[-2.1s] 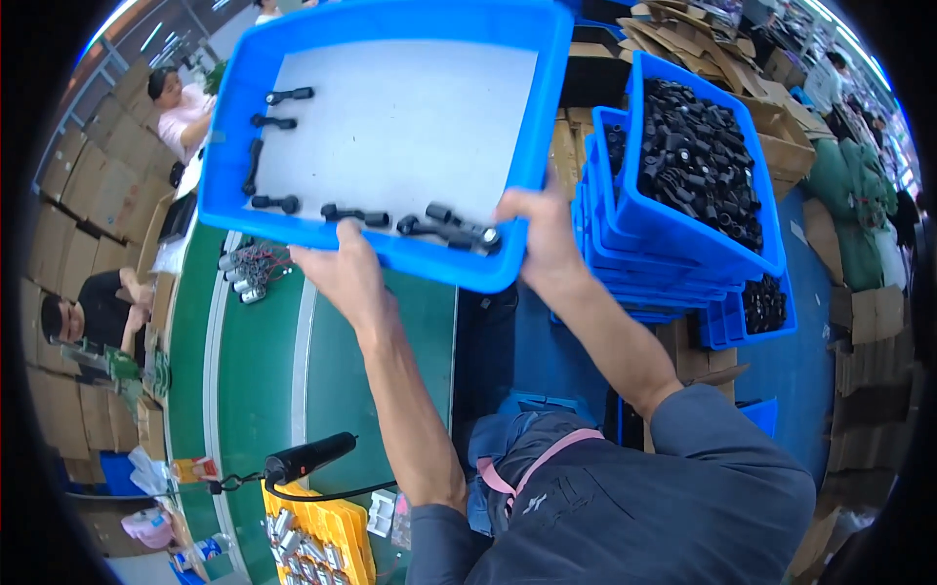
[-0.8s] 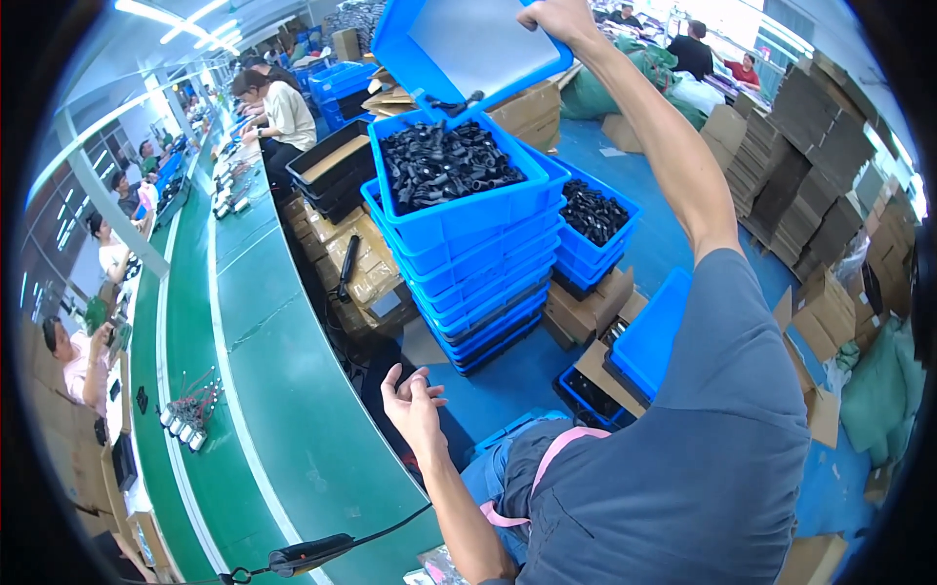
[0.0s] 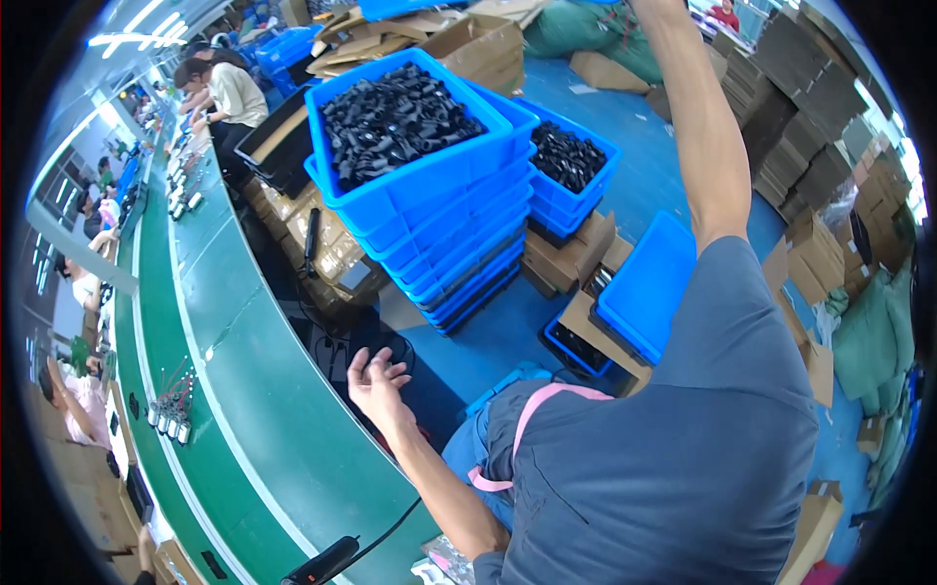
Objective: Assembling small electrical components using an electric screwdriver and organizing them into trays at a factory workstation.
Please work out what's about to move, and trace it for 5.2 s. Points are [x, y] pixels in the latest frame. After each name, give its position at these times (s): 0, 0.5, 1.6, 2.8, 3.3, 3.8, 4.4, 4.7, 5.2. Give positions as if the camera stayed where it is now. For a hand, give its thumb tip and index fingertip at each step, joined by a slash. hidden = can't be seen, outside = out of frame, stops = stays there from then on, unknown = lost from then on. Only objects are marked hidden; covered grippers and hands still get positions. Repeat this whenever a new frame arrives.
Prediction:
blue bin with white liner: [410, 6] [724, 96] [669, 274] [649, 289] [647, 282] [647, 282] [647, 282] [647, 282] hidden
blue bin full of black plastic parts: [403, 124] [403, 124] [403, 124] [403, 124] [403, 124] [391, 129] [387, 132] [373, 149] [358, 246]
left hand: [372, 357]/[364, 350] [325, 415]/[311, 412] [371, 404]/[354, 399] [378, 407]/[361, 405] [377, 408]/[360, 405] [307, 216]/[293, 217] [351, 228]/[332, 200] [375, 268]/[326, 248] [392, 317]/[355, 324]
right hand: outside [745, 97]/[733, 82] [656, 287]/[662, 327] [641, 305]/[630, 307] [606, 298]/[595, 310] [463, 80]/[473, 78] [433, 91]/[433, 91] [404, 92]/[401, 93] [377, 186]/[367, 185]

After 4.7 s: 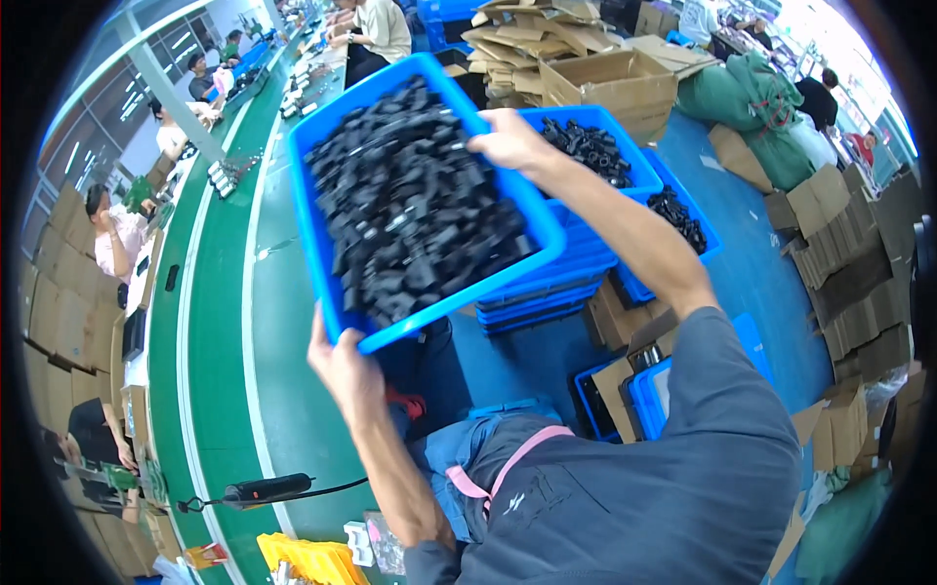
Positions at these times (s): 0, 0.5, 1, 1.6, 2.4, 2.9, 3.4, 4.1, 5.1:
blue bin full of black plastic parts: [414, 202] [383, 267] [346, 282] stops
stack of yellow trays with motors: [312, 563] [312, 563] [312, 563] [377, 545] [374, 519] [370, 556] stops
left hand: [358, 334]/[330, 292] [377, 355]/[348, 342] [549, 387]/[534, 373] outside outside outside outside outside outside
right hand: [468, 149]/[467, 146] [428, 215]/[421, 208] [402, 200]/[406, 184] [388, 535]/[339, 515] [332, 456]/[325, 424] [246, 560]/[251, 534] [268, 564]/[272, 549] [213, 527]/[218, 526] [317, 551]/[320, 547]

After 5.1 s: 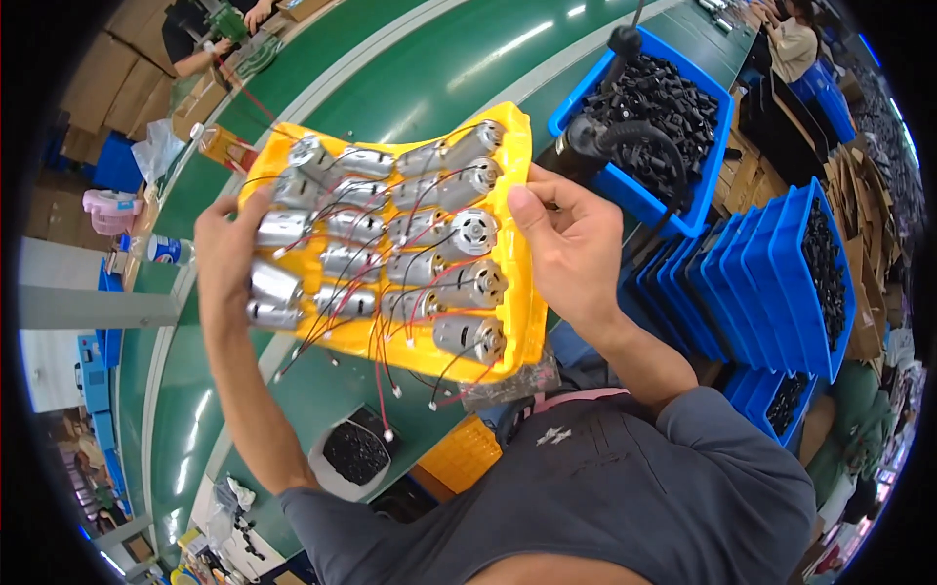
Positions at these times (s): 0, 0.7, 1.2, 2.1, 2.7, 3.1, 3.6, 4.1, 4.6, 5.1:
stack of yellow trays with motors: [531, 333] [531, 333] [531, 333] [443, 304] [419, 292] stops
yellow tray full of motors: [388, 246] [419, 246] [415, 236] [378, 231] [357, 249] [364, 252] stops
worn rectangular metal plate: [509, 385] [509, 385] [509, 385] [509, 385] [509, 385] [509, 385] [509, 385] [509, 385] [518, 356] [526, 352]
white plastic two-slot fixture: hidden hidden hidden hidden hidden hidden hidden hidden [506, 408] [472, 327]
left hand: [266, 188]/[263, 209] [298, 223]/[319, 232] [295, 232]/[315, 234] [279, 274]/[295, 269] [266, 339]/[276, 335] [515, 412]/[520, 408] [550, 349]/[522, 329] [530, 373]/[514, 359] [517, 429]/[496, 415] [462, 332]/[476, 343]
right hand: [512, 196]/[498, 200] [538, 249]/[537, 245] [507, 271]/[535, 237] [480, 246]/[485, 239] [486, 235]/[513, 193] [689, 246]/[599, 257] [723, 279]/[622, 285] [608, 339]/[600, 312] [557, 367]/[545, 369] [568, 346]/[560, 347]

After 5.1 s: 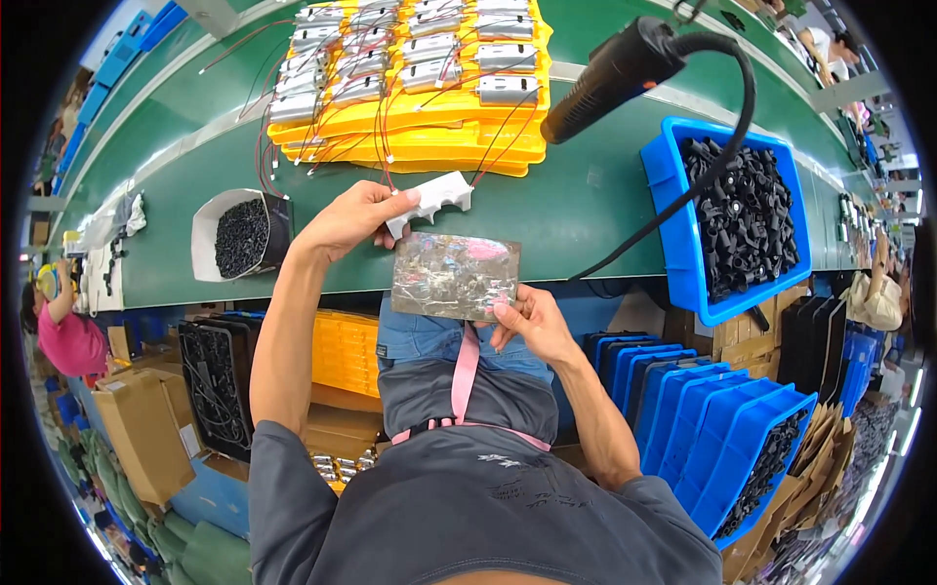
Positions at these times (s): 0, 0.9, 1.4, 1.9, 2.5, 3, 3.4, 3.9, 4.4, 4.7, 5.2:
worn rectangular metal plate: [455, 276] [469, 291] [481, 289] [487, 285] [477, 288] [484, 265] [443, 277] stops
white plastic two-slot fixture: [429, 202] [406, 217] [321, 242] [333, 285] [441, 219] [422, 224] [380, 330] [428, 265] [407, 188] [418, 224] [449, 229]
white wiping cloth: [135, 214] [135, 214] [135, 214] [135, 214] [135, 214] [135, 214] [135, 214] [142, 217] [125, 178] [372, 196] [404, 209]
left hand: [415, 194]/[419, 221] [393, 226]/[383, 217] [293, 274]/[304, 246] [336, 327]/[329, 307] [413, 219]/[412, 208] [392, 239]/[395, 218] [330, 309]/[357, 307] [144, 233]/[130, 217] [126, 196]/[123, 198] [361, 248]/[373, 206] [405, 267]/[424, 230]
right hand: [497, 305]/[489, 303] [517, 304]/[510, 303] [521, 304]/[514, 301] [528, 302]/[521, 300] [521, 299]/[515, 296] [519, 292]/[515, 290] [408, 376]/[409, 291] [437, 304]/[463, 248] [419, 231]/[444, 172] [434, 265]/[456, 199] [462, 270]/[490, 206]

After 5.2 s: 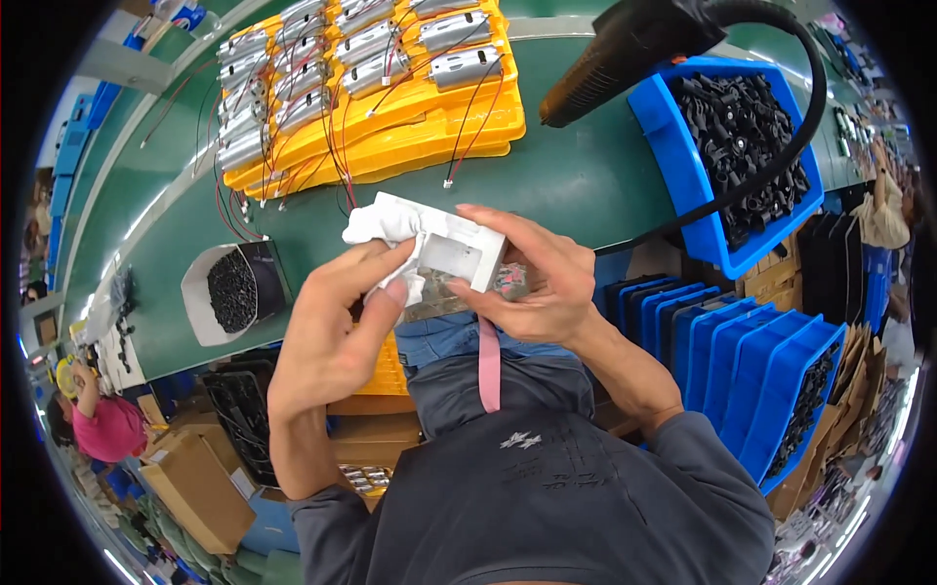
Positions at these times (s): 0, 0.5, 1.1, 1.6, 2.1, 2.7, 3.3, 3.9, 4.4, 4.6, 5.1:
white plastic two-slot fixture: [439, 244] [440, 243] [433, 254] [412, 251] [404, 268] [389, 269] [393, 254] [395, 269] [399, 243] [390, 242] [407, 232]
white wiping cloth: [385, 234] [364, 246] [387, 244] [221, 257] [351, 254] [398, 278] [415, 265] [399, 265] [324, 316] [394, 261] [419, 272]
left hand: [401, 298]/[412, 251] [371, 307]/[337, 248] [379, 305]/[380, 272] [221, 306]/[220, 271] [365, 313]/[370, 283] [388, 342]/[401, 292] [415, 325]/[416, 282] [401, 330]/[405, 295] [330, 324]/[284, 300] [399, 314]/[385, 260] [434, 318]/[440, 246]
right hand: [464, 283]/[479, 209] [457, 284]/[469, 200] [453, 287]/[452, 211] [447, 277]/[443, 204] [436, 299]/[432, 223] [431, 309]/[419, 225] [436, 298]/[418, 220] [436, 312]/[419, 232] [442, 297]/[434, 199] [436, 304]/[434, 201] [441, 289]/[443, 198]

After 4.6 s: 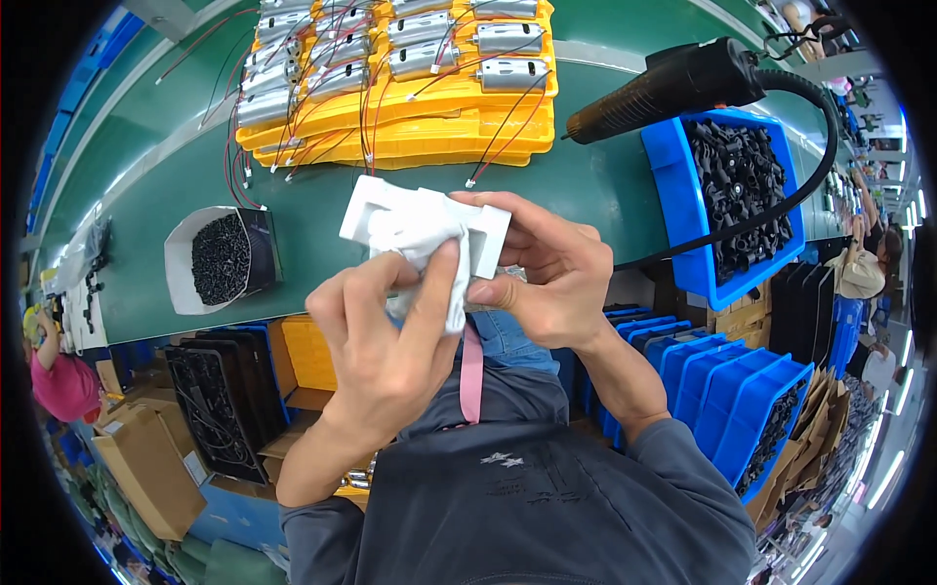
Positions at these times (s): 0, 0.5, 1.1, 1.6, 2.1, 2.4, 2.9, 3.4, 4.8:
white plastic two-slot fixture: [425, 225] [438, 219] [441, 215] [432, 231] [443, 253] [445, 256] [451, 257] [438, 254] [452, 210]
white wiping cloth: [423, 246] [441, 262] [425, 231] [448, 312] [296, 303] [342, 267] [392, 261] [271, 263] [106, 253]
left hand: [416, 302]/[423, 241] [451, 310]/[469, 238] [431, 295]/[446, 239] [441, 325]/[477, 266] [270, 312]/[249, 263] [359, 304]/[357, 269] [397, 306]/[397, 277] [219, 317]/[233, 262] [110, 254]/[98, 254]
right hand: [463, 295]/[475, 193] [462, 282]/[481, 192] [468, 265]/[477, 192] [482, 273]/[472, 210] [507, 298]/[485, 210] [507, 302]/[482, 213] [466, 312]/[496, 232] [465, 313]/[492, 249] [502, 243]/[490, 179]

